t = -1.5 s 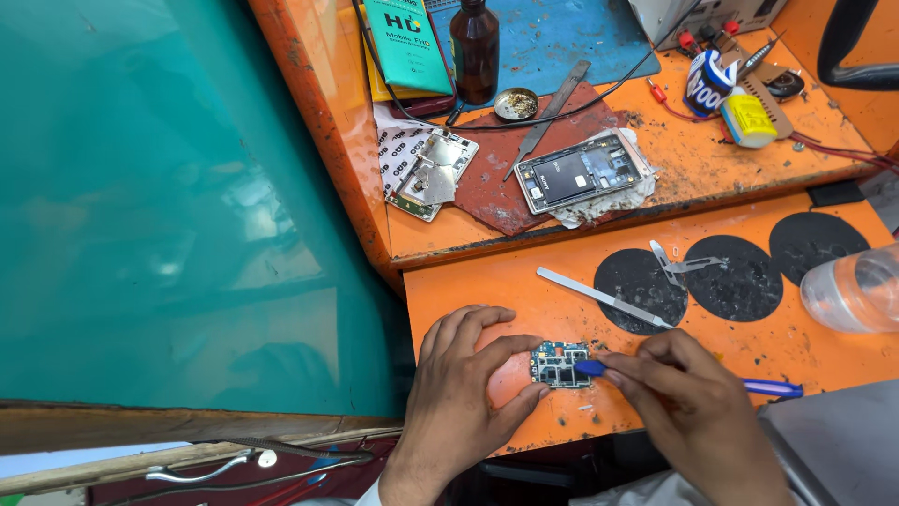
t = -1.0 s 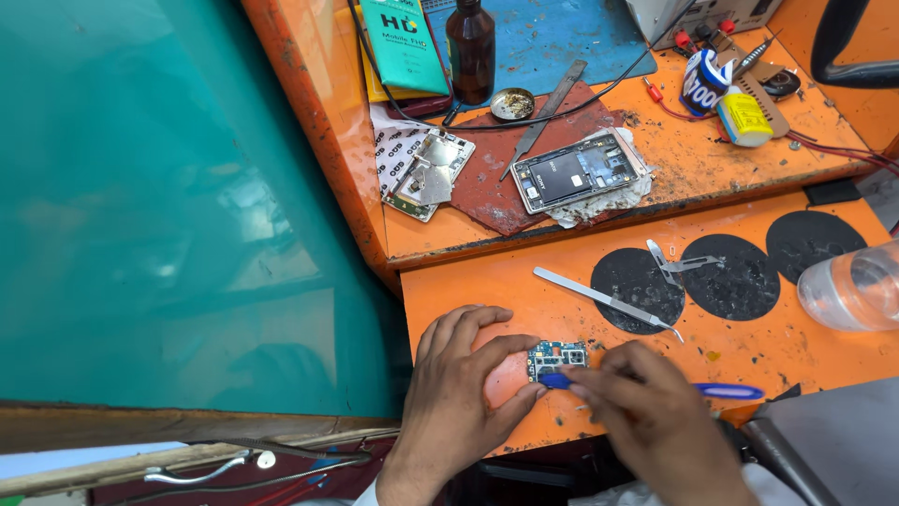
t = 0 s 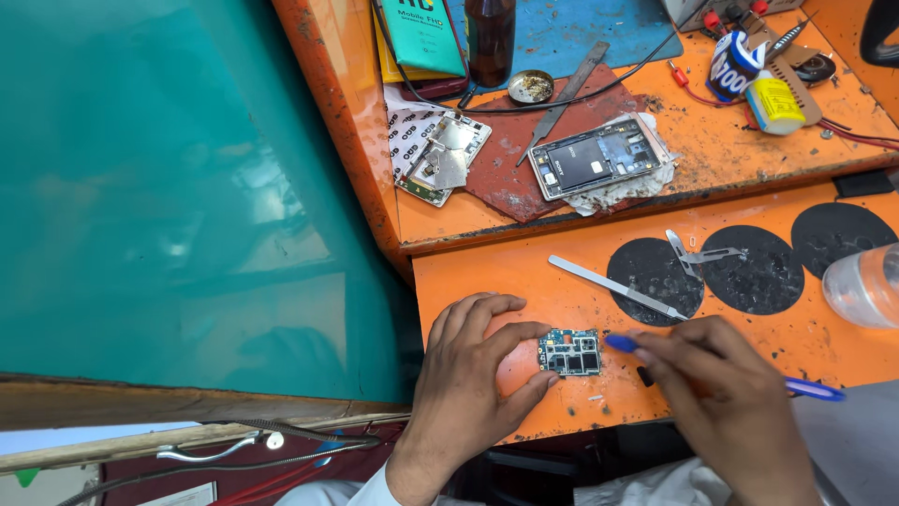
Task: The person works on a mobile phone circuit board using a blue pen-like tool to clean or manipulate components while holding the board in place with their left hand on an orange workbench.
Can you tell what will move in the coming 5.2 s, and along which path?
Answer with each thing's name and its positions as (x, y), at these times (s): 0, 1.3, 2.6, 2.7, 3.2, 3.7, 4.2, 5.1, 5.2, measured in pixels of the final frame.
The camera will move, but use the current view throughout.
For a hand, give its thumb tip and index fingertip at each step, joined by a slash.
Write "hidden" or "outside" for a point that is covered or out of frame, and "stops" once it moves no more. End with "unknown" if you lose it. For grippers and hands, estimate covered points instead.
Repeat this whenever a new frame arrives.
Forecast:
blue toothbrush: (725, 368) (665, 390) (680, 382) (715, 377) (674, 392) (692, 385) (690, 370) stops
right hand: (643, 366)/(633, 335) (599, 389)/(592, 362) (606, 392)/(590, 370) (622, 381)/(610, 356) (605, 396)/(587, 367) (612, 385)/(602, 358) (610, 384)/(597, 361) (609, 380)/(597, 353) (613, 377)/(604, 350)

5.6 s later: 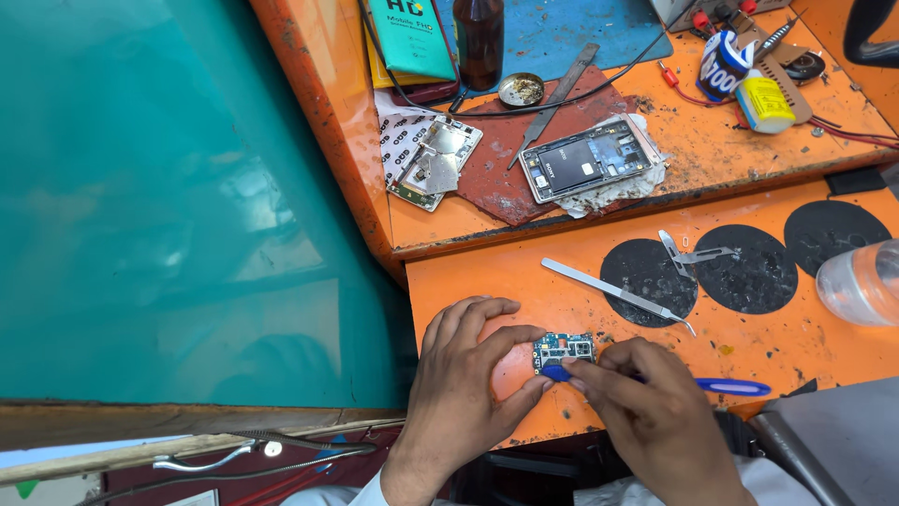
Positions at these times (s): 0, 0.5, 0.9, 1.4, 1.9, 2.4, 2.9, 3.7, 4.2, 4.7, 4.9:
blue toothbrush: (656, 381) (694, 370) (655, 380) (686, 377) (646, 378) (688, 363) (653, 383) (680, 366) (659, 365) (673, 349) (642, 362)
right hand: (596, 384)/(583, 358) (616, 375)/(606, 356) (593, 381)/(584, 363) (603, 380)/(589, 353) (582, 385)/(570, 360) (606, 375)/(590, 351) (586, 386)/(577, 361) (599, 380)/(586, 357) (594, 374)/(579, 352) (592, 371)/(574, 349) (583, 374)/(570, 348)

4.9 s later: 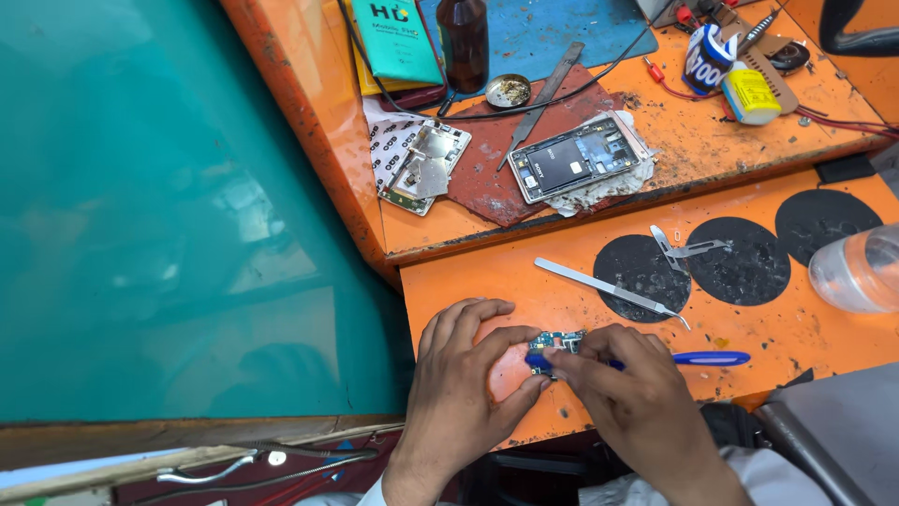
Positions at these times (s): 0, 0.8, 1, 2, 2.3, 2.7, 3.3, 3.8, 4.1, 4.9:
blue toothbrush: (638, 360) (667, 363) (659, 372) (644, 368) (642, 372) (650, 372) (673, 372) (656, 371) (660, 369) (694, 357)
right hand: (579, 374)/(566, 348) (596, 379)/(581, 348) (590, 390)/(572, 367) (581, 383)/(563, 365) (580, 383)/(565, 362) (577, 384)/(567, 363) (591, 388)/(579, 362) (593, 390)/(575, 365) (590, 391)/(572, 368) (614, 374)/(599, 350)

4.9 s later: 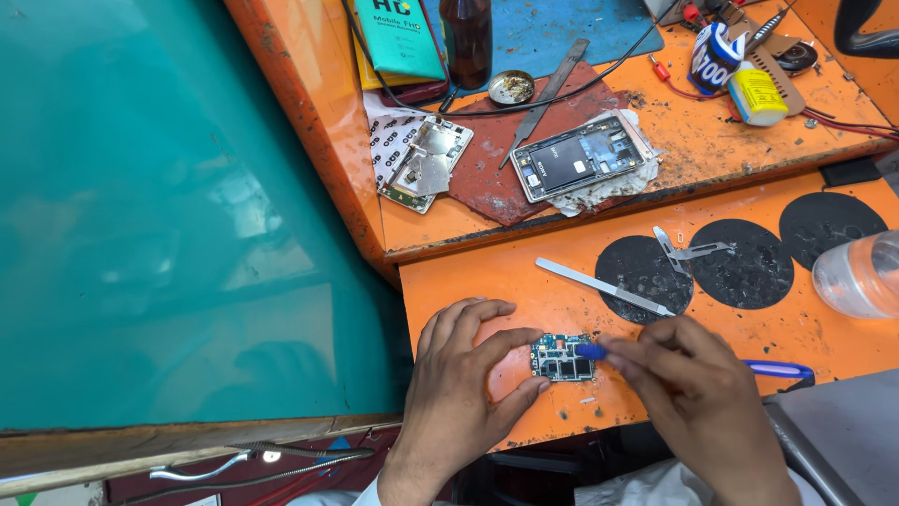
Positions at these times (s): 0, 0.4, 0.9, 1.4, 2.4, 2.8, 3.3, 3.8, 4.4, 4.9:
blue toothbrush: (694, 361) (664, 365) (666, 367) (650, 373) (647, 374) (645, 371) (677, 357) (637, 367) (662, 360) (659, 386)
right hand: (613, 377)/(598, 352) (598, 369)/(587, 350) (593, 388)/(580, 365) (591, 381)/(588, 368) (584, 386)/(575, 362) (582, 382)/(571, 361) (598, 366)/(588, 343) (573, 369)/(565, 348) (585, 370)/(573, 345) (593, 393)/(570, 367)

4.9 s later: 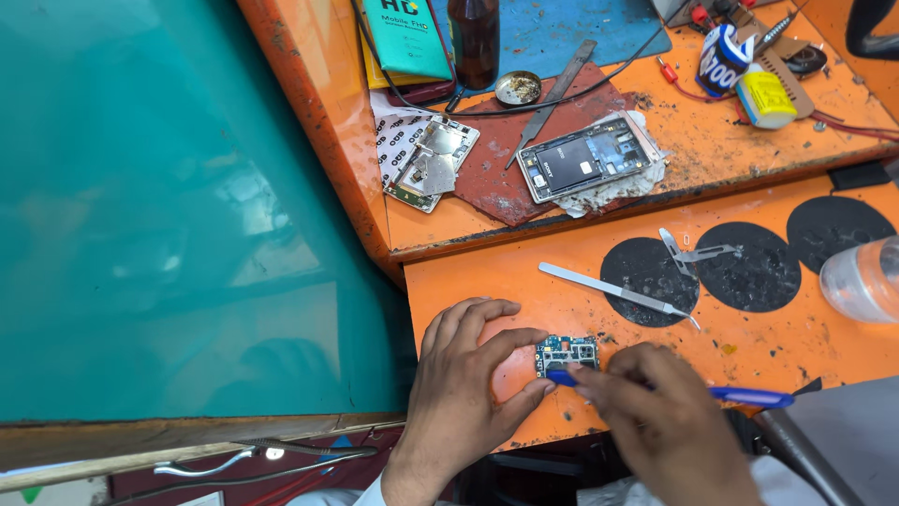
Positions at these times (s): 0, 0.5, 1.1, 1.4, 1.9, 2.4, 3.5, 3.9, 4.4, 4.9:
blue toothbrush: (670, 388) (691, 379) (663, 386) (653, 386) (674, 387) (683, 380) (661, 363) (658, 372) (667, 372) (673, 371)
right hand: (602, 394)/(580, 368) (616, 378)/(603, 357) (598, 386)/(587, 360) (589, 385)/(580, 360) (591, 387)/(581, 361) (596, 386)/(578, 359) (585, 381)/(565, 361) (590, 388)/(568, 362) (595, 387)/(579, 363) (603, 391)/(584, 364)

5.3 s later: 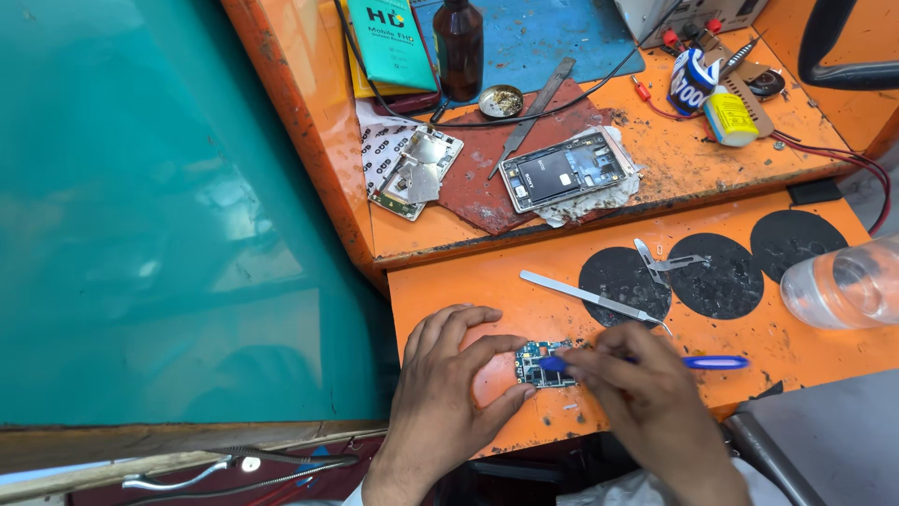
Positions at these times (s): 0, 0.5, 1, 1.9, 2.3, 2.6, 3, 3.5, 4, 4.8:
blue toothbrush: (643, 363) (645, 362) (664, 370) (633, 376) (670, 365) (661, 358) (627, 364) (646, 372) (644, 392) (677, 373)
right hand: (585, 384)/(569, 364) (589, 386)/(570, 364) (601, 405)/(577, 374) (580, 390)/(563, 366) (586, 380)/(572, 355) (582, 373)/(568, 350) (575, 374)/(559, 348) (571, 393)/(551, 368) (581, 399)/(568, 375) (602, 384)/(586, 362)

